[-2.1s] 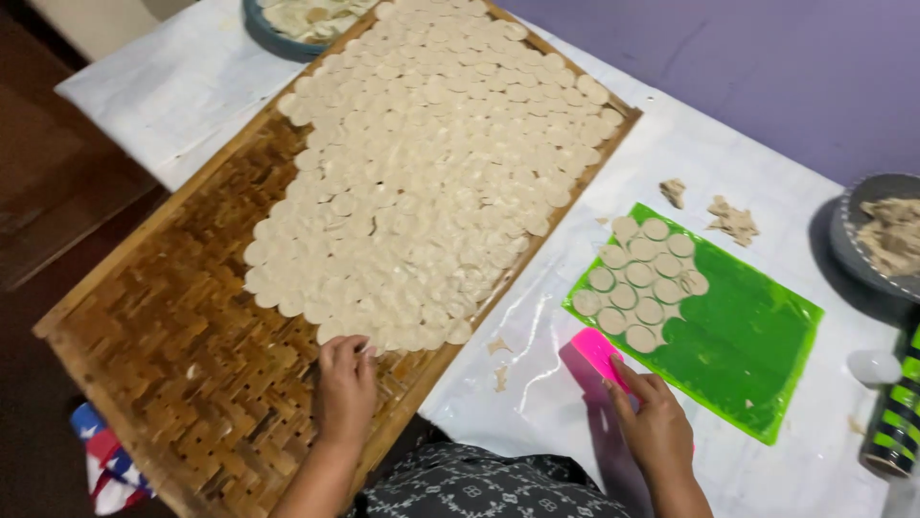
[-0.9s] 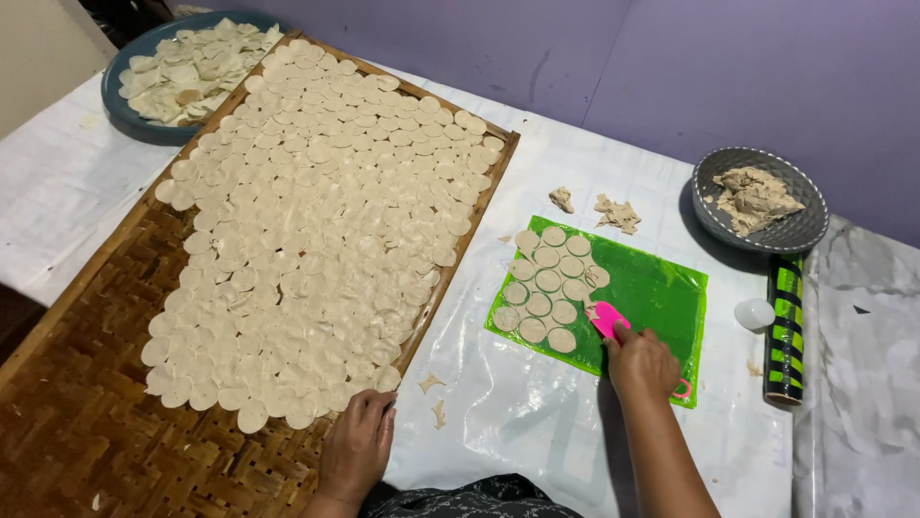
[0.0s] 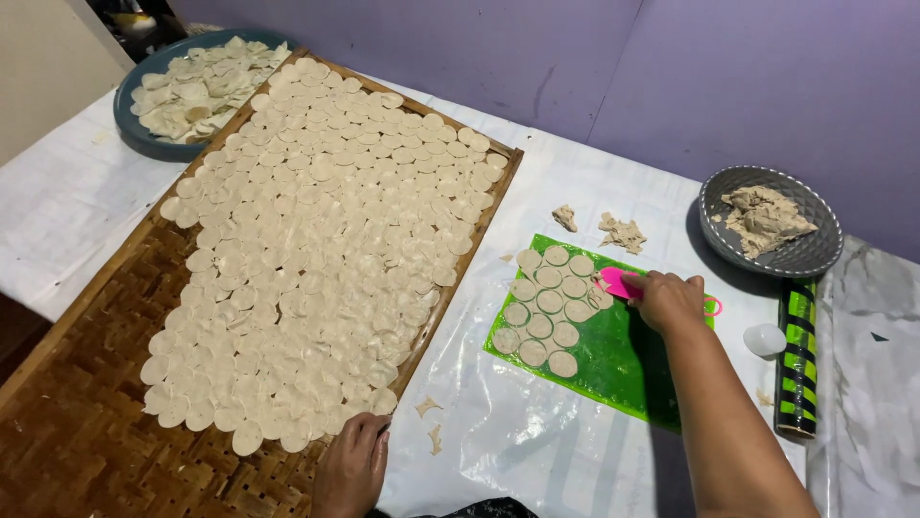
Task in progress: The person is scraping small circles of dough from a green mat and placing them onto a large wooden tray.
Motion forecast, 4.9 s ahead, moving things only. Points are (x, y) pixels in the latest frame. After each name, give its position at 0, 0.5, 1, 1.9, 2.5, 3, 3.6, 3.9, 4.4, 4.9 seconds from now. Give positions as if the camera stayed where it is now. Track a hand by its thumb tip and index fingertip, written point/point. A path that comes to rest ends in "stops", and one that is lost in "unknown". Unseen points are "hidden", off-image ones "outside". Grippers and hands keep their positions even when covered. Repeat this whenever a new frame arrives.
pink spatula: (632, 286) (617, 273) (647, 276) (611, 312) (648, 337) (628, 321) (521, 356) (466, 394) (472, 387) (464, 402)
small dough circle: (599, 296) (599, 296) (599, 296) (599, 296) (599, 296) (600, 298) (478, 342) (420, 388) (421, 380) (414, 397)
left hand: (385, 438)/(384, 416) (380, 441)/(381, 418) (378, 448)/(379, 426) (378, 442)/(379, 419) (378, 442)/(379, 420) (379, 441)/(379, 423) (381, 405)/(390, 383) (418, 390)/(430, 386) (420, 417)/(426, 402) (402, 383)/(427, 389)
right hand: (633, 302)/(625, 280) (617, 286)/(616, 262) (649, 277)/(655, 301) (623, 333)/(622, 324) (643, 349)/(654, 333) (619, 330)/(629, 319) (525, 377)/(523, 347) (475, 419)/(462, 382) (475, 412)/(475, 377) (473, 429)/(464, 390)

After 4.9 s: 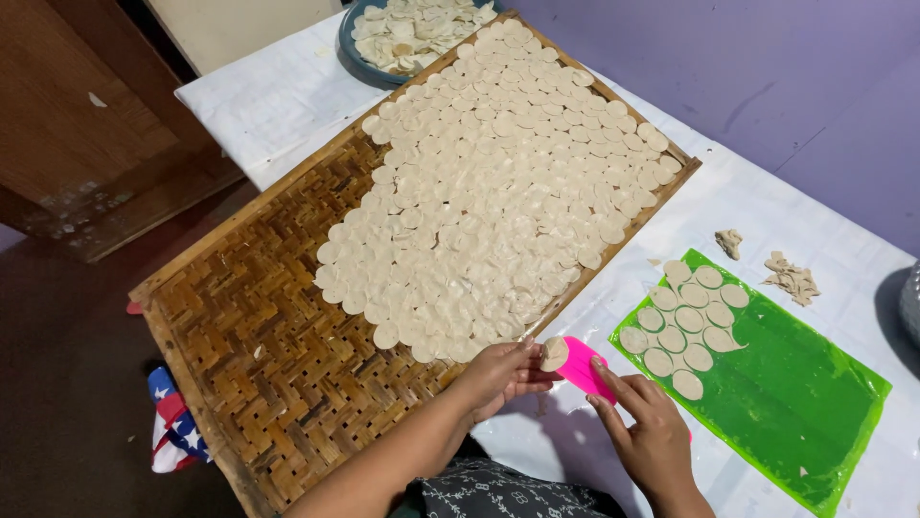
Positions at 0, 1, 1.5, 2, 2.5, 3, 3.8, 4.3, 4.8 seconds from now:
pink spatula: (594, 376) (613, 394) (622, 393) (616, 391) (680, 391) (764, 384) (755, 338) (806, 303) (774, 341)
small dough circle: (553, 353) (336, 276) (326, 244) (322, 237) stops
left hand: (528, 340)/(546, 355) (325, 283)/(338, 270) (324, 265)/(325, 242) (321, 273)/(304, 236) (464, 318)/(452, 277) (509, 375)/(504, 330) stops
right hand: (594, 403)/(598, 365) (616, 414)/(619, 383) (629, 414)/(635, 385) (620, 412)/(625, 380) (680, 408)/(693, 386) (752, 395)/(768, 387) (755, 351)/(761, 345) (815, 314)/(821, 300) (777, 351)/(775, 342)

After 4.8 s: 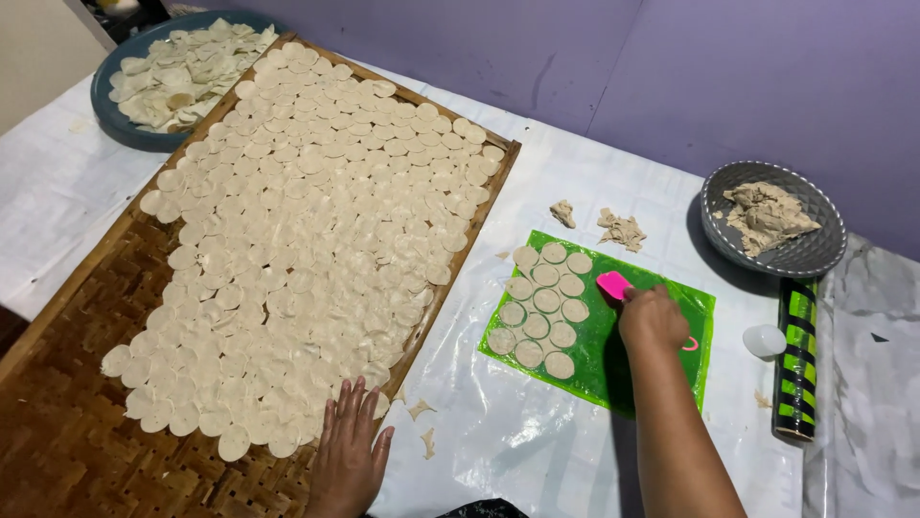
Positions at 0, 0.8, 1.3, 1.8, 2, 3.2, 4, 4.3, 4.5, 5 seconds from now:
pink spatula: (624, 292) (608, 289) (600, 279) (527, 313) (449, 394) (505, 384) (524, 383) (552, 372) (614, 357) (608, 338)
small dough circle: (578, 263) (578, 263) (580, 263) (492, 301) (396, 404) (127, 414) (121, 390) (104, 389) stops
left hand: (390, 429)/(372, 387) (388, 429)/(370, 387) (388, 429)/(369, 387) (383, 407)/(383, 378) (383, 385)/(406, 387) (153, 404)/(150, 398) (123, 384)/(116, 374) (159, 381)/(130, 370) (293, 387)/(264, 362) (386, 419)/(361, 378)
right hand: (628, 301)/(626, 292) (616, 292)/(613, 296) (606, 283)/(609, 285) (541, 333)/(532, 314) (475, 409)/(451, 389) (531, 400)/(513, 381) (548, 399)/(533, 381) (570, 392)/(565, 371) (623, 376)/(623, 362) (623, 348)/(613, 347)

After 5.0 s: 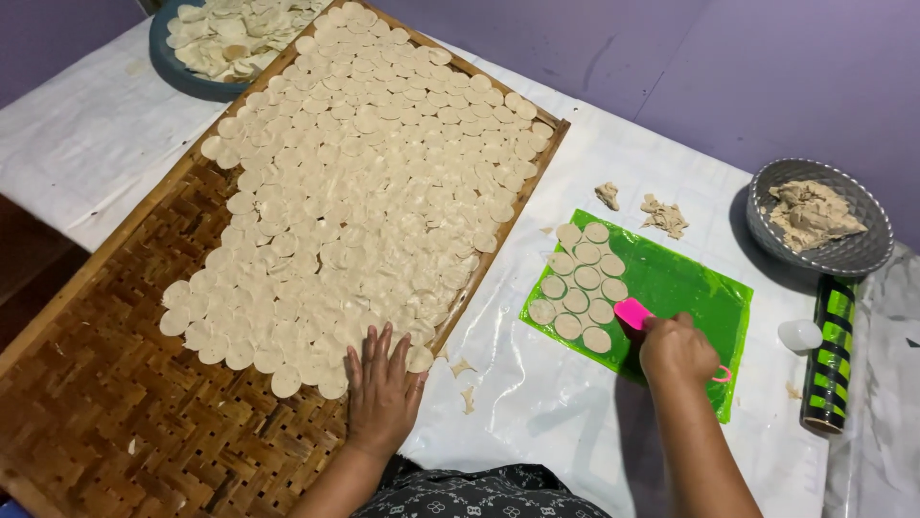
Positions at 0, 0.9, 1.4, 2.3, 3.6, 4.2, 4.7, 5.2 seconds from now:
pink spatula: (641, 318) (537, 334) (475, 372) (530, 355) (643, 320) (631, 286) (624, 272) (471, 351)
small dough circle: (614, 289) (503, 318) (437, 363) (200, 268) (173, 316) stops
small dough circle: (612, 265) (612, 265) (612, 265) (612, 265) (612, 265) (612, 265) (609, 250) (430, 342)
left hand: (424, 374)/(402, 334) (415, 349)/(427, 331) (433, 352)/(435, 350) (209, 267)/(208, 264) (436, 366)/(411, 321) (423, 364)/(407, 322) (423, 361)/(412, 321) (413, 325)/(431, 325)
right hand: (655, 328)/(645, 327) (556, 359)/(544, 334) (500, 388)/(482, 369) (554, 370)/(539, 353) (649, 335)/(652, 321) (643, 294)/(641, 299) (630, 292)/(632, 277) (493, 366)/(473, 345)

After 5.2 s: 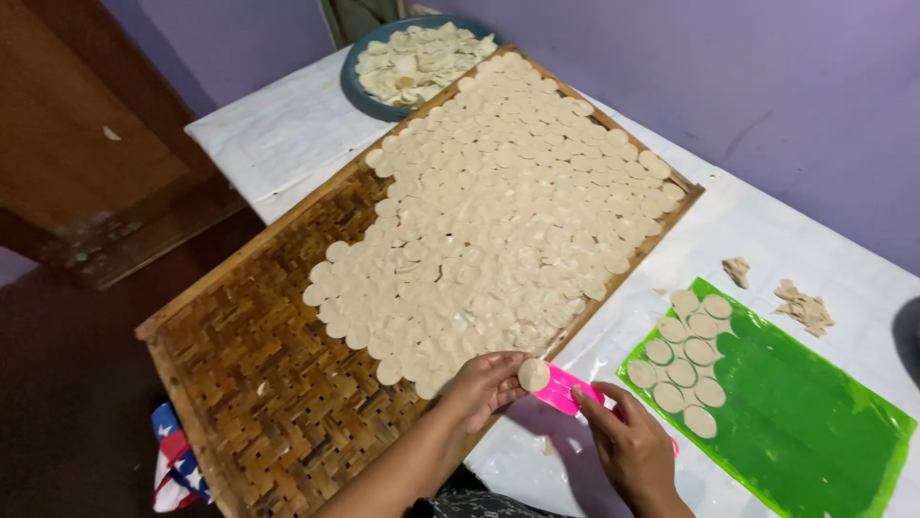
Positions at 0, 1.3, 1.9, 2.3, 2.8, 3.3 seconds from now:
pink spatula: (571, 396) (623, 413) (620, 413) (686, 414) (750, 439) (733, 425)
small dough circle: (533, 374) (358, 238) (360, 230) stops
left hand: (514, 354)/(529, 359) (347, 250)/(350, 213) (356, 253)/(349, 212) (517, 356)/(502, 309) (547, 396)/(537, 345) (544, 395)/(532, 344)
right hand: (589, 418)/(575, 390) (639, 432)/(637, 412) (638, 438)/(635, 417) (698, 439)/(700, 424) (761, 459)/(753, 447) (746, 441)/(736, 437)

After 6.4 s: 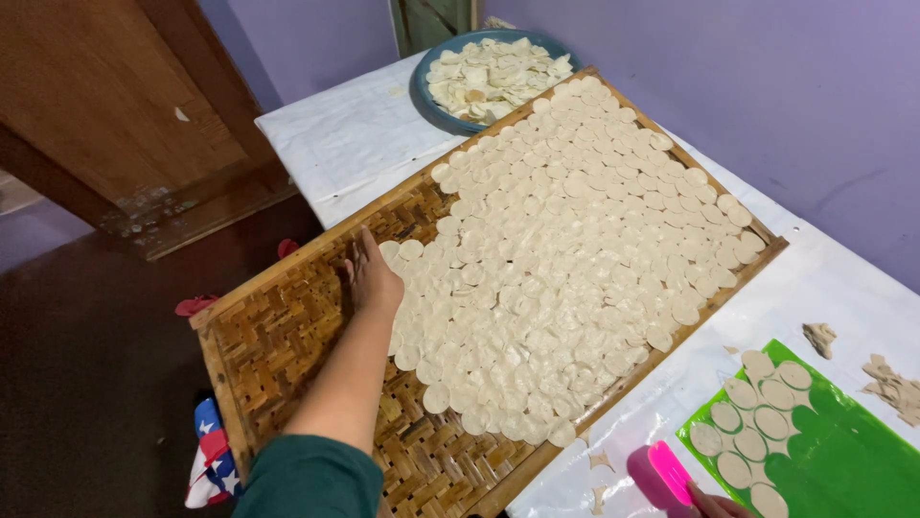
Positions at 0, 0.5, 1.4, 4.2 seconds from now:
pink spatula: (677, 479) outside outside hidden
left hand: (382, 274)/(360, 227) (579, 435)/(570, 377) (584, 460)/(582, 401) (420, 253)/(423, 211)
right hand: (691, 505)/(687, 482) outside outside unknown

